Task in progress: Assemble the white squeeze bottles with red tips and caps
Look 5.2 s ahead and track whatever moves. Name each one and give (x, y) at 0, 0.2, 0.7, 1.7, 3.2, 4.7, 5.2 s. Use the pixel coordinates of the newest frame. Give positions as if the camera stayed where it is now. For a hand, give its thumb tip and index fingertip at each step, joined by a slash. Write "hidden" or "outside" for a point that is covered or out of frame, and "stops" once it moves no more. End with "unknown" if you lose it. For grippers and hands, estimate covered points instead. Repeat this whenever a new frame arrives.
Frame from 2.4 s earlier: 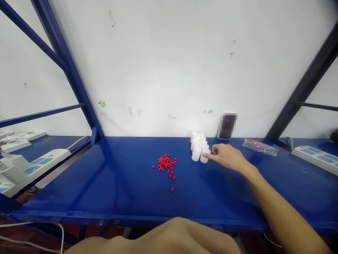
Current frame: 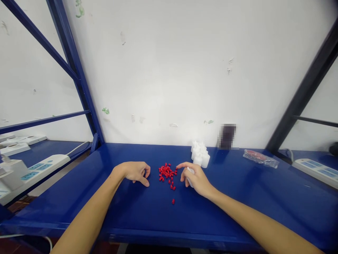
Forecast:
stack of white nozzle caps: (190, 174) (188, 175) (187, 174) (191, 176) (191, 181) (185, 177) (184, 180)
white nozzle cap: hidden hidden hidden (189, 173) (185, 172) (152, 156) (152, 156)
small red tip: hidden hidden hidden (185, 170) (181, 166) (152, 152) (152, 152)
left hand: (149, 187)/(145, 180) (151, 182)/(148, 179) (163, 159)/(163, 160) (186, 174)/(188, 170) (181, 165)/(181, 166) (162, 162)/(168, 164) (163, 161)/(165, 162)
right hand: (185, 173)/(176, 170) (182, 175)/(177, 176) (177, 174)/(182, 180) (187, 161)/(186, 182) (185, 165)/(183, 182) (181, 182)/(176, 178) (179, 185)/(171, 179)

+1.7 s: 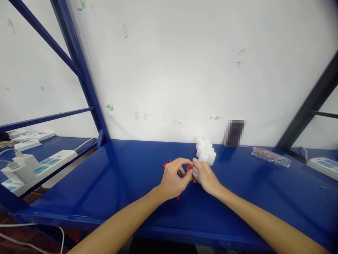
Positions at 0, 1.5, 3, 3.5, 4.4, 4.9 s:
stack of white nozzle caps: (196, 174) (196, 178) (190, 174) (189, 177) (190, 175) (192, 179)
white nozzle cap: (194, 170) (190, 169) (156, 153) stops
small red tip: (191, 167) (186, 163) (156, 148) stops
left hand: (191, 171)/(193, 167) (186, 162)/(186, 162) (166, 159)/(172, 161) (167, 158)/(169, 158) (192, 168)/(191, 166) (187, 163)/(186, 162)
right hand: (192, 158)/(191, 179) (190, 161)/(188, 179) (186, 179)/(181, 175) (184, 181)/(176, 175) (188, 179)/(186, 174) (185, 177)/(184, 178)

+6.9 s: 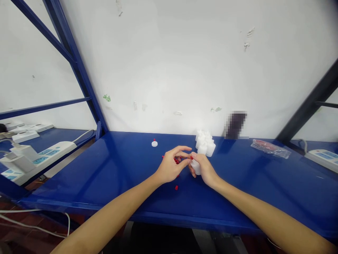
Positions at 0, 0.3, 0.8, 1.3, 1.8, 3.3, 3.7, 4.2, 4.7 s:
stack of white nozzle caps: (196, 168) (197, 168) (191, 168) (192, 165) stops
white nozzle cap: (194, 162) (192, 163) (189, 164) (164, 138) (154, 135) (155, 142) stops
small red tip: (191, 157) (191, 157) (172, 144) (159, 135) (151, 133) (155, 137) stops
left hand: (192, 160)/(192, 151) (193, 163)/(194, 155) (187, 159)/(189, 158) (162, 137)/(160, 142) (152, 135)/(153, 135) (173, 156)/(177, 155) (175, 157)/(178, 154) (175, 154)/(176, 155) (179, 151)/(181, 152)
right hand: (190, 153)/(191, 169) (189, 153)/(193, 168) (186, 155)/(188, 170) (186, 154)/(188, 168) (182, 157)/(183, 164) (189, 154)/(184, 160) (188, 155)/(185, 161) (188, 154)/(184, 162) (189, 151)/(186, 162)

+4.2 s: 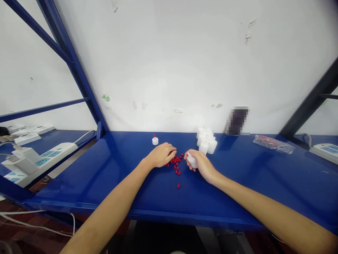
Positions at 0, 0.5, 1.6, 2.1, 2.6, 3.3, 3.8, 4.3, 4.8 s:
stack of white nozzle caps: (192, 162) (193, 161) (192, 165) (196, 168) (197, 168) (196, 158) (200, 154) (204, 149) (219, 141)
white nozzle cap: (190, 157) (191, 157) (190, 162) (193, 165) (172, 147) (152, 132) (156, 137) stops
small red tip: hidden hidden (188, 158) (190, 161) (168, 145) (147, 129) (155, 133) stops
left hand: (176, 152)/(178, 153) (180, 149)/(183, 150) (185, 158)/(192, 157) (192, 163)/(191, 158) (192, 163)/(198, 161) (150, 131)/(150, 131) (155, 135)/(156, 134) (154, 135)/(151, 141) (161, 141)/(156, 147)
right hand: (189, 152)/(186, 160) (190, 149)/(187, 159) (190, 156)/(187, 165) (188, 156)/(193, 170) (190, 159)/(190, 169) (189, 155)/(185, 155) (188, 158)/(190, 166) (203, 146)/(203, 149) (217, 138)/(217, 137)

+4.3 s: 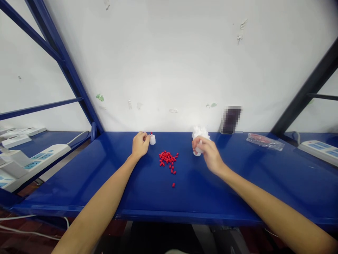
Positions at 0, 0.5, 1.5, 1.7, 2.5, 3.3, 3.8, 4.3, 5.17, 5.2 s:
stack of white nozzle caps: (199, 148) (213, 140) (201, 137) (201, 137) (198, 139) hidden hidden hidden hidden hidden
second stack of white nozzle caps: (198, 151) (198, 151) (198, 151) (198, 151) (195, 149) (189, 159) (189, 159) (191, 160) (188, 161) (188, 161)
left hand: (149, 135)/(146, 141) (157, 140)/(151, 147) (158, 141)/(153, 148) (159, 141)/(153, 148) (160, 142)/(155, 150) (178, 159)/(182, 156) (178, 160)/(181, 158) (177, 154)/(181, 151) (180, 144)/(185, 141) (179, 144)/(184, 142)
right hand: (198, 145)/(197, 148) (211, 137)/(211, 136) (198, 136)/(198, 135) (198, 136)/(198, 136) (197, 138)/(196, 139) (188, 148)/(184, 151) (188, 149)/(183, 153) (189, 151)/(185, 151) (183, 155)/(184, 160) (183, 155)/(184, 160)

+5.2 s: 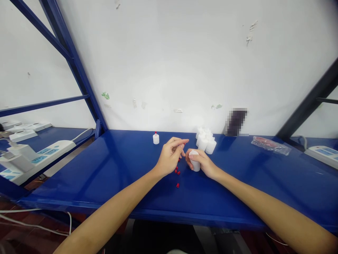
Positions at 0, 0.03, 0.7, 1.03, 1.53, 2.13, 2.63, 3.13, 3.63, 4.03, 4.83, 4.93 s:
white nozzle cap: (194, 153) (194, 153) (192, 153) (192, 152) (192, 152) (192, 153) (191, 153) (149, 129) (157, 133) stops
small red tip: hidden hidden hidden hidden (190, 150) (189, 149) (188, 148) (153, 125) (155, 129) stops
left hand: (185, 144)/(190, 142) (185, 144)/(190, 142) (185, 146)/(191, 143) (188, 149)/(190, 148) (190, 151)/(190, 149) (193, 155)/(191, 148) (188, 148)/(189, 147) (153, 128)/(154, 126) (154, 131)/(156, 129) (154, 131)/(156, 129) (183, 156)/(182, 158) (183, 157)/(182, 158)
right hand: (188, 155)/(188, 161) (188, 155)/(188, 161) (185, 155)/(188, 159) (185, 154)/(188, 161) (186, 155)/(188, 161) (189, 148)/(194, 166) (190, 147)/(193, 163) (188, 151)/(188, 162) (188, 149)/(181, 153) (189, 148)/(186, 159) (191, 148)/(187, 156) (191, 147)/(185, 153)

